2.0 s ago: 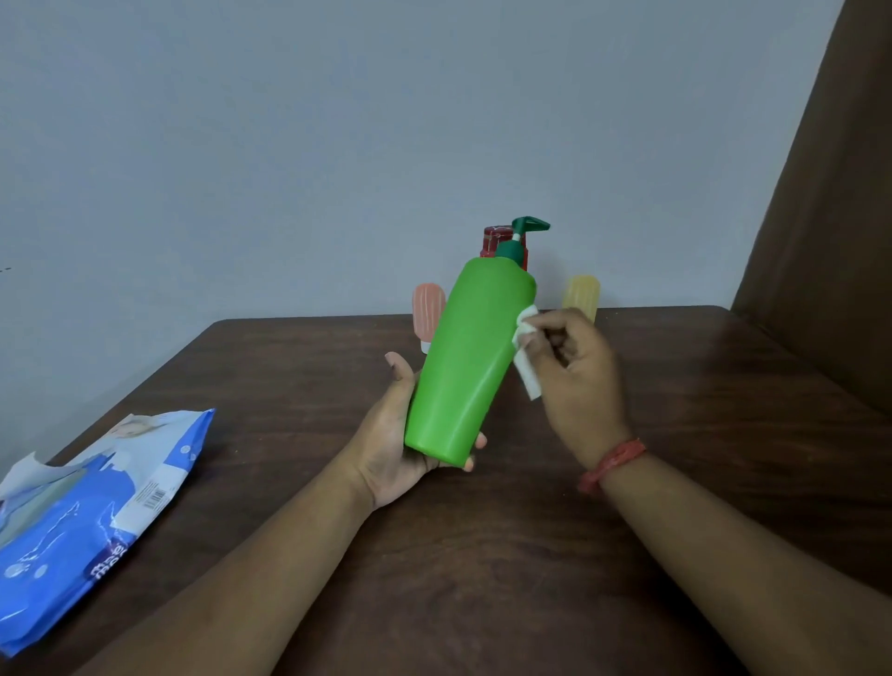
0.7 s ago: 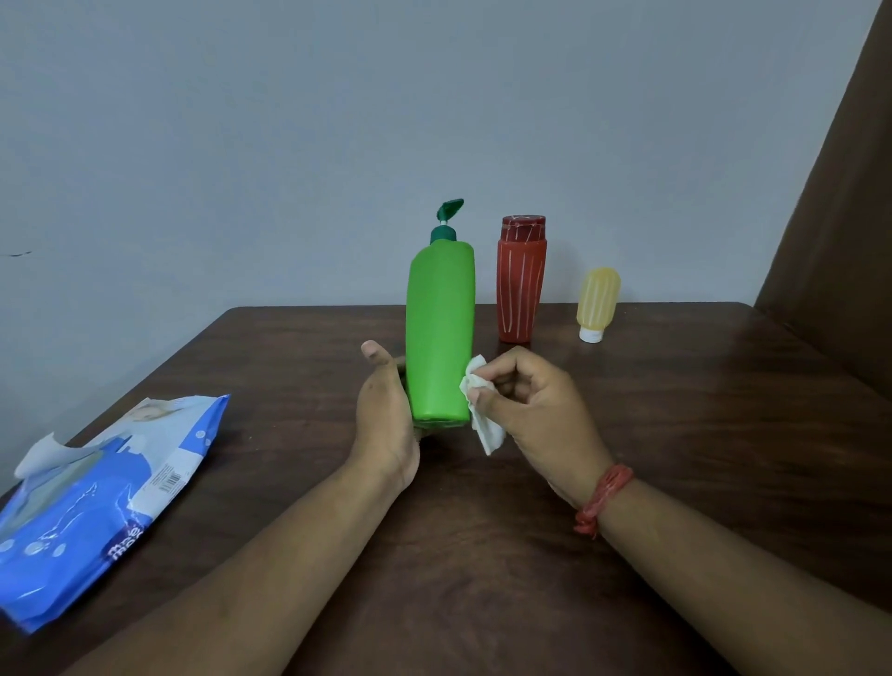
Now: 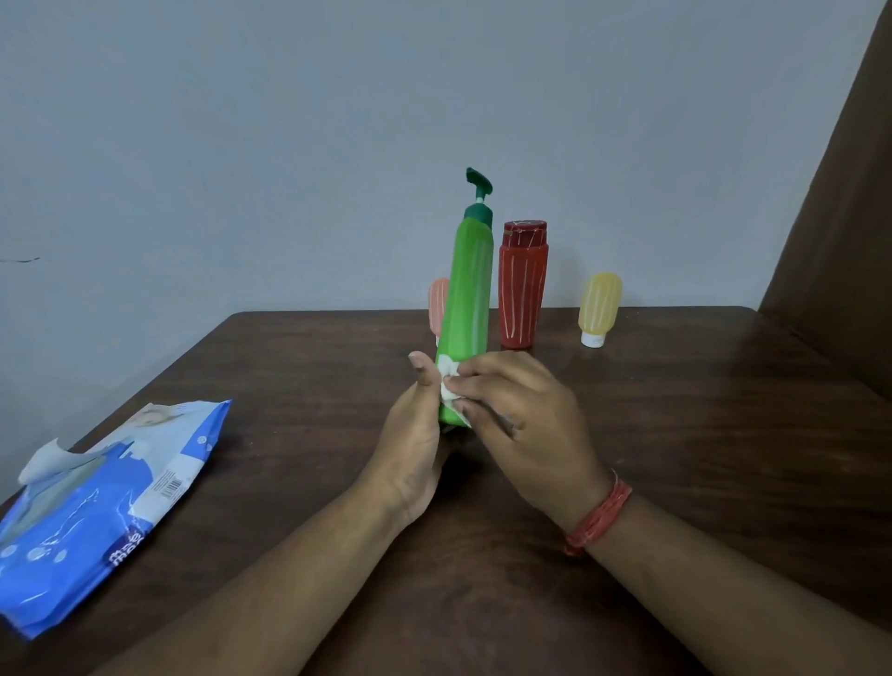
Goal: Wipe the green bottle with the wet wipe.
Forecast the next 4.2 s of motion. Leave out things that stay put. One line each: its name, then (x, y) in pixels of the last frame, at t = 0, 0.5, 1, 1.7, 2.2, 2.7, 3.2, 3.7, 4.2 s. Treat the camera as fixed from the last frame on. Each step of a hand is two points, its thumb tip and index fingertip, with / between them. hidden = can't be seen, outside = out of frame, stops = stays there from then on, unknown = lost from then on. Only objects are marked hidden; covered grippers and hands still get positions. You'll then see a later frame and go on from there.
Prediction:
green pump bottle: (467, 314) (417, 328) (437, 331) (502, 365) (501, 371) (499, 368) (510, 370) (526, 363) (526, 363)
white wet wipe: (449, 382) (460, 403) (466, 402) (577, 304) (576, 295) (535, 320) (553, 297) (567, 278) (540, 292)
left hand: (422, 352)/(480, 364) (367, 344)/(453, 351) (381, 344)/(472, 355) (444, 351)/(531, 431) (447, 356)/(528, 431) (449, 354)/(527, 414) (460, 363)/(528, 412) (489, 368)/(520, 426) (484, 364)/(495, 428)
right hand: (461, 393)/(450, 377) (468, 406)/(459, 392) (478, 396)/(468, 393) (580, 297)/(576, 288) (577, 304)/(575, 288) (554, 327)/(540, 312) (569, 315)/(553, 288) (588, 293)/(571, 260) (563, 315)/(540, 279)

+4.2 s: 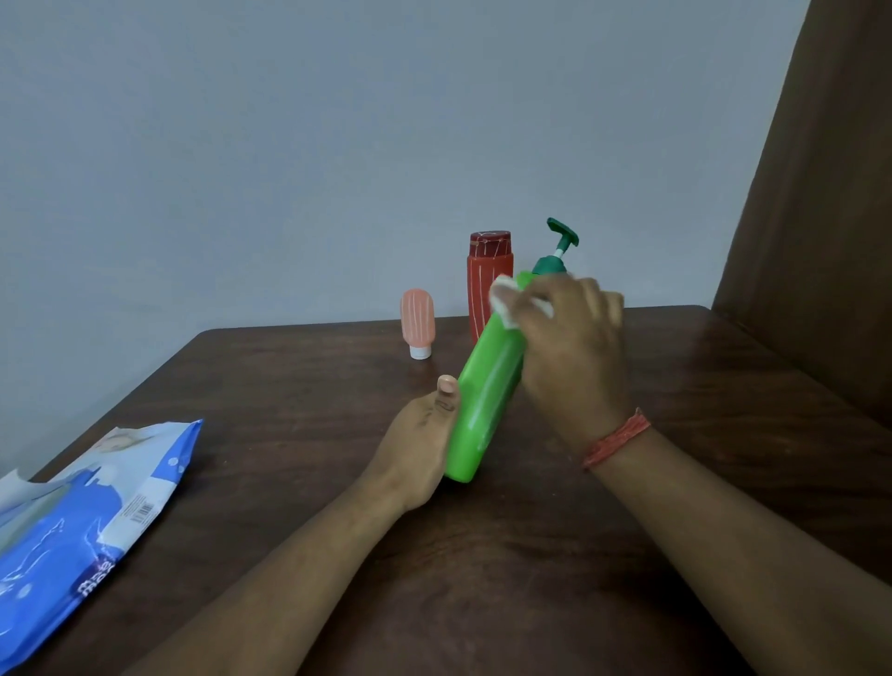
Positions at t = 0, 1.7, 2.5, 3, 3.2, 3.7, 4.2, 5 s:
green pump bottle: (493, 368) (450, 356) (466, 364) (438, 349) (425, 345) (423, 347) (461, 373) (476, 374)
white wet wipe: (505, 300) (463, 352) (486, 339) (451, 364) (423, 402) (431, 400) (528, 328) (552, 312)
left hand: (452, 371)/(469, 433) (391, 357)/(476, 384) (409, 360)/(481, 392) (378, 353)/(476, 389) (367, 354)/(464, 375) (369, 352)/(459, 376) (411, 362)/(494, 423) (437, 369)/(497, 418)
right hand: (526, 321)/(504, 288) (466, 356)/(465, 360) (487, 340)/(486, 346) (468, 360)/(459, 359) (444, 403)/(425, 390) (451, 396)/(437, 396) (536, 326)/(526, 310) (554, 303)/(545, 286)

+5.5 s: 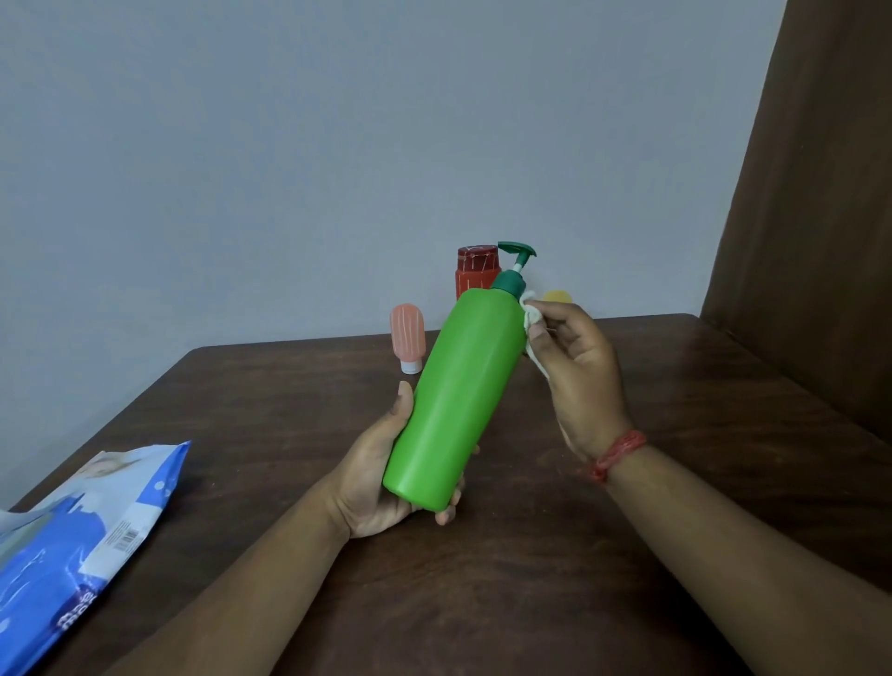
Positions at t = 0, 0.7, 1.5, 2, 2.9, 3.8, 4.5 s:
green pump bottle: (459, 392) (467, 393) (475, 401) (476, 404) (415, 363) (447, 375) (433, 380)
white wet wipe: (531, 325) (547, 321) (558, 307) (545, 296) (382, 449) (443, 362) (455, 366)
left hand: (416, 388)/(482, 436) (427, 387)/(487, 430) (439, 391)/(494, 440) (435, 395)/(495, 442) (370, 373)/(450, 396) (382, 377)/(472, 404) (361, 371)/(468, 418)
right hand: (531, 325)/(523, 309) (542, 307)/(538, 290) (555, 306)/(545, 289) (554, 291)/(534, 292) (403, 460)/(378, 451) (463, 371)/(449, 363) (480, 368)/(460, 361)

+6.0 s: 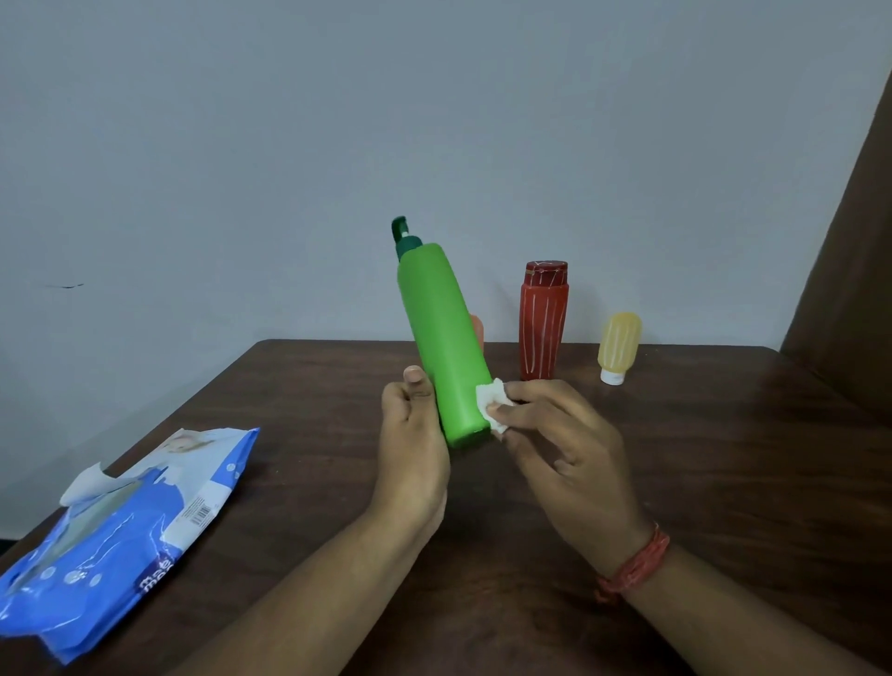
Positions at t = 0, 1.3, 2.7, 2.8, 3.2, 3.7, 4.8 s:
green pump bottle: (445, 339) (438, 362) (508, 411) (510, 408) (491, 408) (511, 413) (537, 419)
white wet wipe: (492, 404) (490, 413) (588, 330) (573, 316) (538, 317) (572, 323) (538, 288)
left hand: (413, 353)/(441, 377) (398, 377)/(461, 376) (493, 472)/(487, 432) (492, 461)/(492, 428) (513, 434)/(488, 375) (522, 440)/(506, 371) (558, 439)/(530, 389)
right hand: (508, 425)/(494, 407) (506, 427)/(498, 417) (585, 308)/(591, 298) (571, 316)/(573, 306) (546, 327)/(538, 315) (565, 309)/(564, 302) (563, 317)/(535, 306)

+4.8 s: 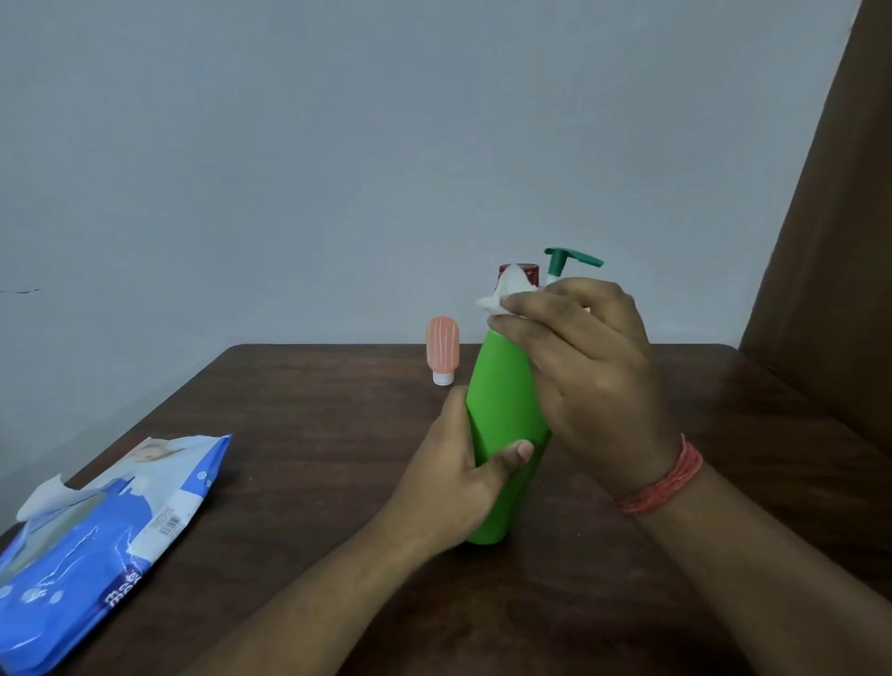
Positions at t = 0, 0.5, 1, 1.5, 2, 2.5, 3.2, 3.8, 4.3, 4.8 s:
green pump bottle: (509, 418) (451, 403) (453, 406) (431, 399) (452, 389) (444, 388) (425, 390) (428, 389) (425, 391) (423, 398)
white wet wipe: (507, 291) (459, 408) (422, 439) (467, 431) (421, 423) (421, 475) (463, 436) (462, 452) (493, 438) (511, 434)
left hand: (530, 437)/(502, 390) (403, 375)/(450, 376) (397, 376)/(466, 389) (370, 370)/(432, 375) (404, 361)/(449, 371) (396, 360)/(440, 367) (367, 366)/(429, 371) (367, 369)/(419, 366) (377, 446)/(370, 441) (468, 484)/(392, 477)
right hand: (530, 318)/(505, 309) (480, 442)/(456, 427) (450, 453)/(425, 440) (483, 435)/(471, 433) (433, 432)/(431, 426) (435, 487)/(430, 485) (470, 449)/(466, 447) (467, 460)/(464, 460) (500, 446)/(496, 444) (516, 431)/(513, 434)

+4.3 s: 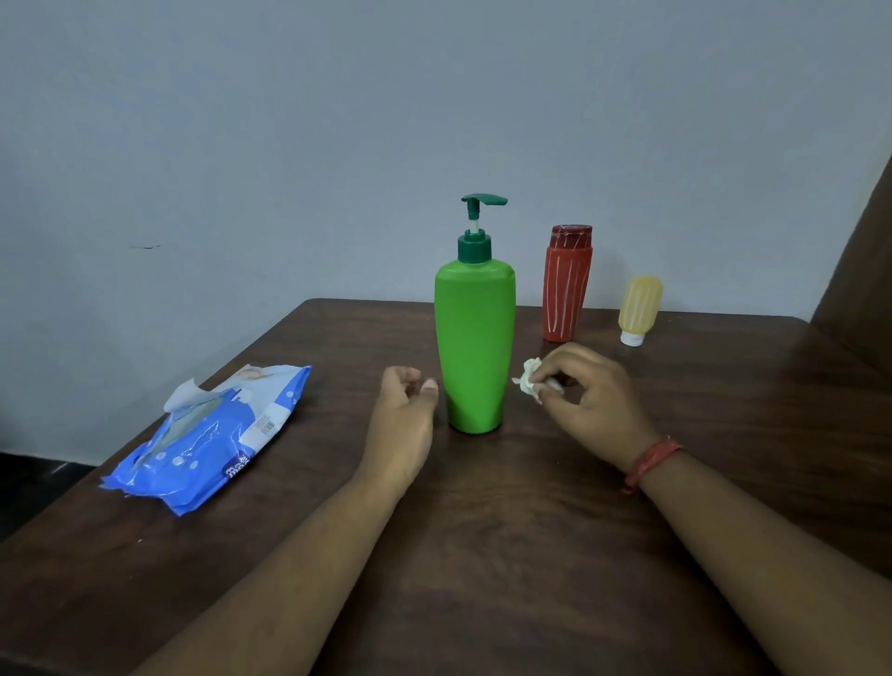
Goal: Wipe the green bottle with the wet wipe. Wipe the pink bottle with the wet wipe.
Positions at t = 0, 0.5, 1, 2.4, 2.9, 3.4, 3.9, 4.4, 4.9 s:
green pump bottle: (475, 336) (473, 340) (458, 307) (428, 270) stops
white wet wipe: (534, 379) (551, 378) (556, 376) (545, 371) (552, 369) (576, 348) (572, 334) (551, 340) (569, 334)
small pink bottle with white cap: (499, 300) (499, 300) (499, 300) (499, 300) (496, 301) (530, 343) (541, 352) stops
left hand: (431, 379)/(425, 376) (508, 418)/(443, 407) (487, 373)/(425, 363) (500, 343)/(467, 333) (498, 334)/(477, 315) (531, 383)/(517, 362) (536, 392)/(525, 366) (545, 388)/(536, 369) (545, 387)/(535, 366)
right hand: (540, 387)/(536, 384) (556, 377)/(553, 378) (562, 372)/(557, 373) (545, 365)/(542, 363) (550, 362)/(547, 360) (576, 347)/(572, 339) (574, 345)/(568, 327) (564, 360)/(552, 345) (580, 347)/(572, 328)

